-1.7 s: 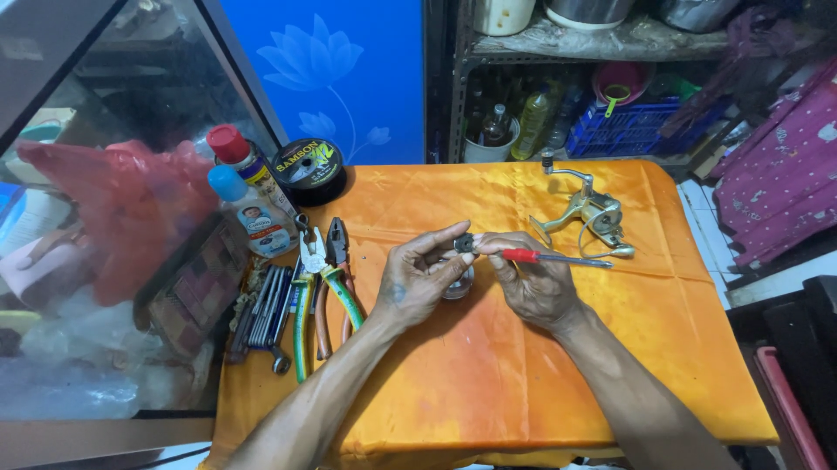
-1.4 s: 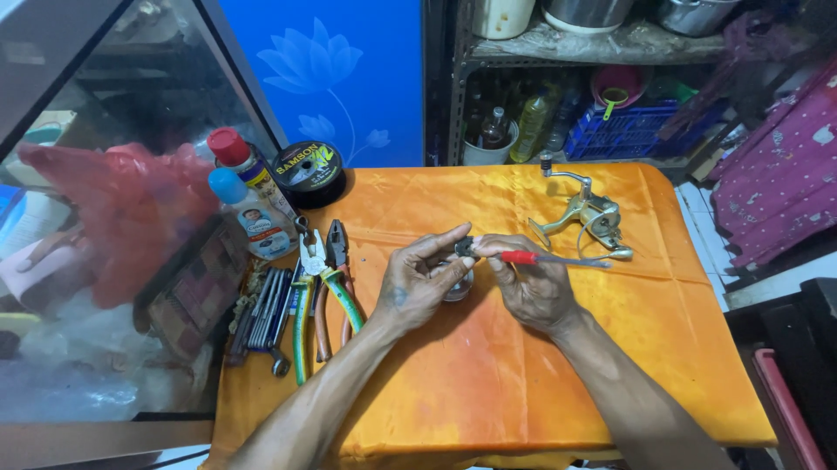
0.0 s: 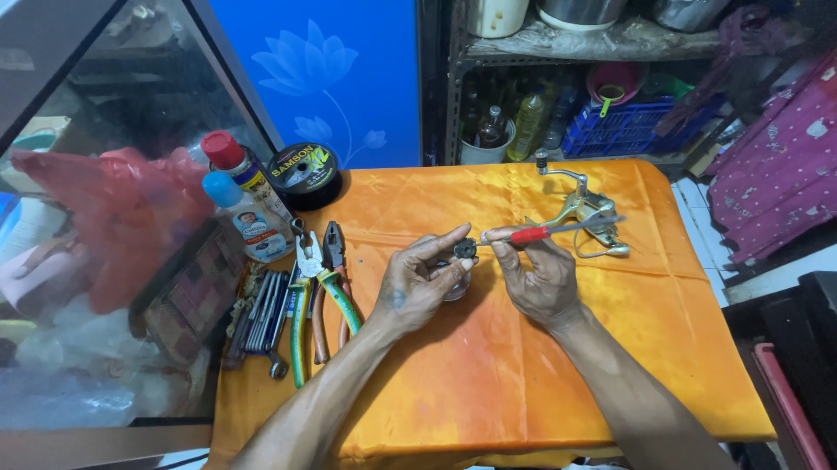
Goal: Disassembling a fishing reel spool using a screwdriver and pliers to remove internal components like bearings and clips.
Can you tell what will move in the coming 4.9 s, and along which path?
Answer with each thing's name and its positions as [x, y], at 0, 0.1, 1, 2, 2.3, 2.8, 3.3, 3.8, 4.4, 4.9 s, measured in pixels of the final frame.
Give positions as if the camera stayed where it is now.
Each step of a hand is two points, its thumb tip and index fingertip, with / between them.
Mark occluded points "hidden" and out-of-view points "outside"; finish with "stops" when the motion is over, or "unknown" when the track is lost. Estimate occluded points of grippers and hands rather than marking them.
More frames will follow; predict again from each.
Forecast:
red-handled double-ended screwdriver: [543, 232] [536, 232] [538, 243] [525, 259] [519, 264] [522, 250] [537, 243] [536, 241] [529, 218] [549, 230]
right hand: [499, 240]/[490, 234] [493, 243]/[485, 238] [489, 247]/[486, 243] [481, 255]/[479, 254] [477, 258]/[476, 257] [483, 253]/[480, 251] [489, 249]/[484, 246] [487, 250]/[482, 245] [492, 248]/[483, 245] [501, 246]/[491, 239]

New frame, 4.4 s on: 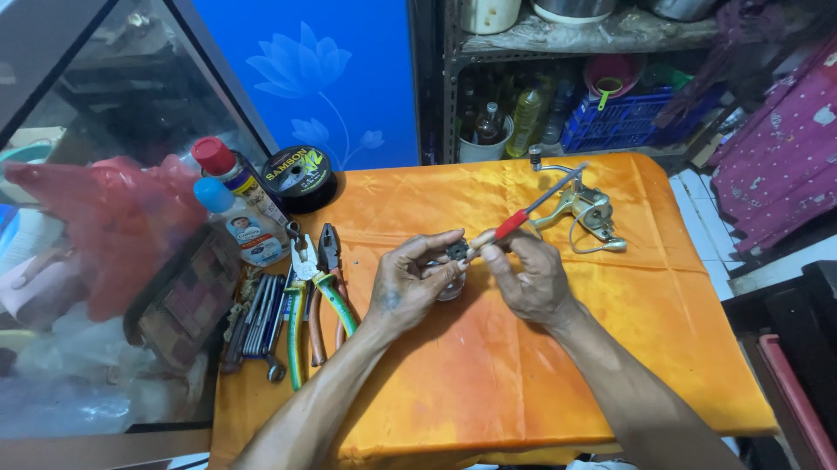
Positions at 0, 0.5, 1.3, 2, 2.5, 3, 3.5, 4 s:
red-handled double-ended screwdriver: [521, 217] [541, 228] [535, 223] [532, 225] [530, 222] [538, 219] [550, 217] [548, 239]
left hand: [465, 265]/[455, 230] [466, 266]/[456, 229] [469, 270]/[459, 232] [468, 268]/[459, 231] [466, 267]/[456, 232] [465, 264]/[455, 228] [466, 265]/[456, 230] [468, 263]/[470, 251]

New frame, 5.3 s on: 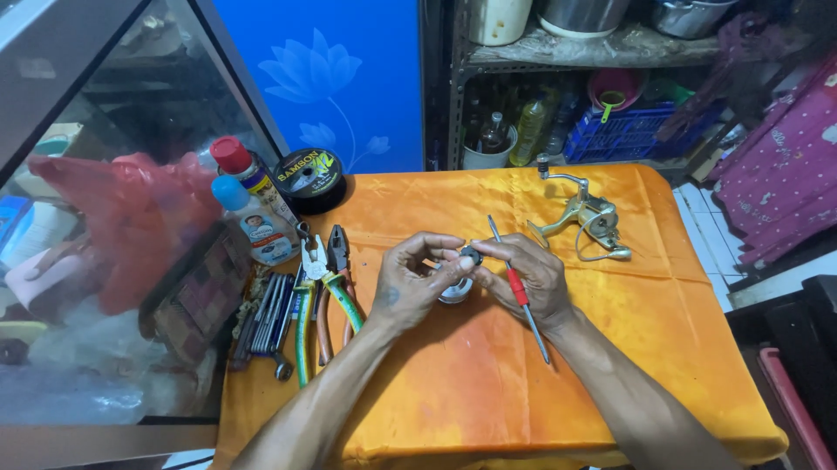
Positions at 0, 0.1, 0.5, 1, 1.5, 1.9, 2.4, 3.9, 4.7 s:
red-handled double-ended screwdriver: [518, 289] [520, 289] [524, 289] [528, 290] [535, 289] [529, 291] [533, 278] [496, 300] [517, 287]
small black toothed gear: [471, 256] [471, 257] [473, 254] [470, 258] [472, 258] [468, 259] [398, 209] [411, 213] [411, 214]
left hand: [474, 263]/[460, 237] [475, 265]/[460, 241] [454, 246]/[458, 247] [415, 226]/[423, 219] [475, 273]/[468, 237] [472, 271]/[463, 243] [410, 218]/[392, 201] [418, 223]/[408, 202] [419, 224]/[407, 201]
right hand: [471, 268]/[473, 245] [471, 270]/[473, 247] [475, 265]/[475, 244] [476, 264]/[475, 246] [483, 265]/[482, 247] [481, 262]/[483, 258] [494, 244]/[495, 241] [467, 274]/[460, 276] [489, 261]/[473, 263]

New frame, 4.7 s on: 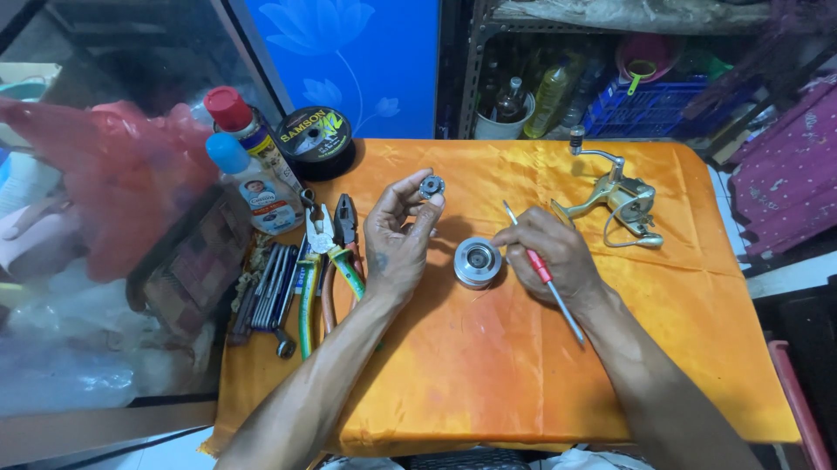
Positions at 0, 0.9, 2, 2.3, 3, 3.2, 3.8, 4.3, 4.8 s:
red-handled double-ended screwdriver: [541, 270] [540, 218] [570, 240] [579, 240] [564, 269] [560, 271] [565, 266] [559, 269] [546, 282]
small black toothed gear: [432, 185] [458, 210] [461, 210] [474, 214] [468, 225] [484, 228] [491, 235] [503, 243] hidden
left hand: [440, 197]/[426, 171] [462, 224]/[457, 199] [467, 224]/[459, 196] [485, 232]/[473, 199] [476, 244]/[467, 206] [494, 248]/[487, 211] [497, 252]/[485, 232] [489, 300]/[489, 240] [493, 288]/[489, 233]
right hand: [512, 240]/[495, 242] [492, 242]/[479, 239] [505, 234]/[496, 228] [509, 228]/[503, 219] [515, 229]/[499, 214] [513, 230]/[502, 207] [502, 241]/[497, 221] [499, 252]/[498, 230] [497, 260]/[483, 251]

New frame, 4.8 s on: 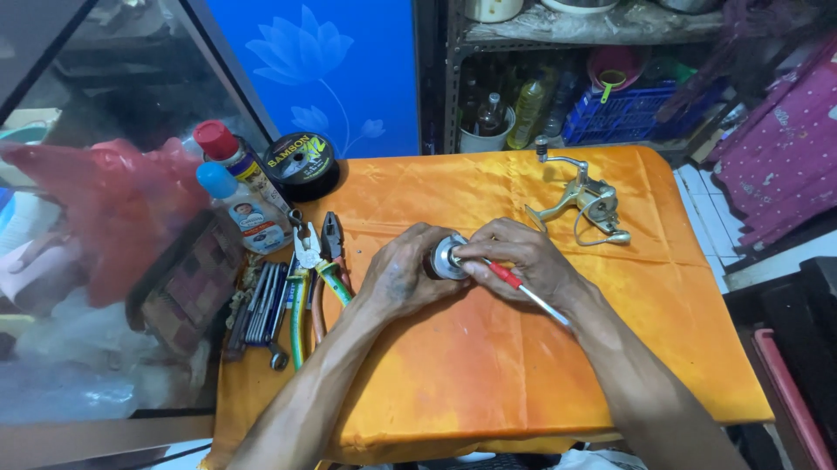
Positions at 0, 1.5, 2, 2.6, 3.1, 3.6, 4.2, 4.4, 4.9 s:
red-handled double-ended screwdriver: [514, 282] [494, 274] [491, 265] [498, 267] [491, 268] [493, 258] [525, 241] [503, 279] [494, 290]
silver reel spool: [449, 257] [446, 245] [455, 248] [447, 240] [453, 250] [451, 247] [456, 232] [464, 223] [454, 185]
left hand: [468, 291]/[461, 240] [450, 269]/[450, 219] [460, 266]/[460, 221] [449, 263]/[447, 214] [452, 276]/[454, 224] [452, 270]/[459, 225] [477, 259]/[457, 214] [479, 249]/[464, 211] [476, 201]/[443, 166]
right hand: [468, 264]/[454, 257] [469, 257]/[458, 249] [465, 253]/[468, 250] [466, 254]/[463, 243] [467, 255]/[457, 252] [461, 252]/[462, 240] [496, 223]/[503, 214] [464, 263]/[471, 255] [458, 278]/[462, 271]

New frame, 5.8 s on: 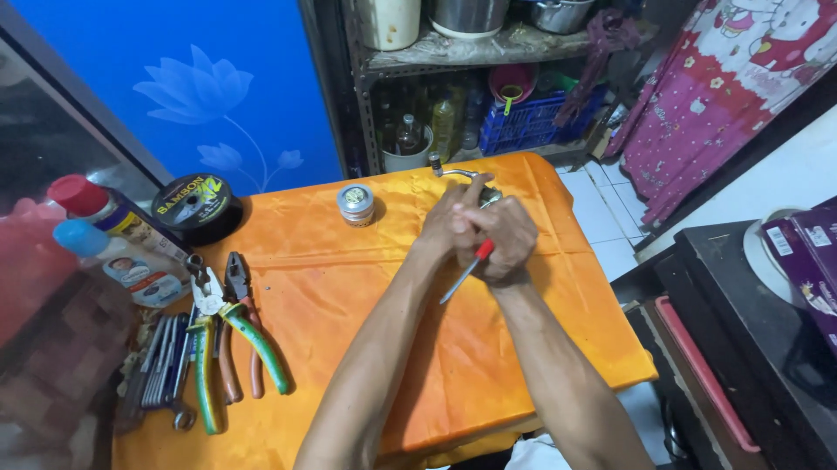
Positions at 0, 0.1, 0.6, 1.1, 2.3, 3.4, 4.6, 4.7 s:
red-handled double-ended screwdriver: [481, 253] [497, 244] [531, 216] [431, 204] [445, 219] [484, 255] [491, 267] hidden
gold fishing reel body: [484, 196] [484, 195] [447, 209] [377, 227] [361, 218] [283, 208] stops
left hand: [485, 241]/[490, 175] [517, 222]/[504, 171] [491, 239]/[427, 171] [412, 242]/[356, 199] [339, 236]/[350, 217] [270, 238]/[266, 218] [276, 245]/[252, 212] [278, 241]/[257, 208]
right hand: [456, 214]/[456, 214] [475, 205]/[474, 200] [523, 171]/[515, 172] [417, 202]/[410, 197] [443, 198]/[430, 198] [479, 259]/[473, 244] [372, 308]/[359, 258] [396, 254]/[403, 209]

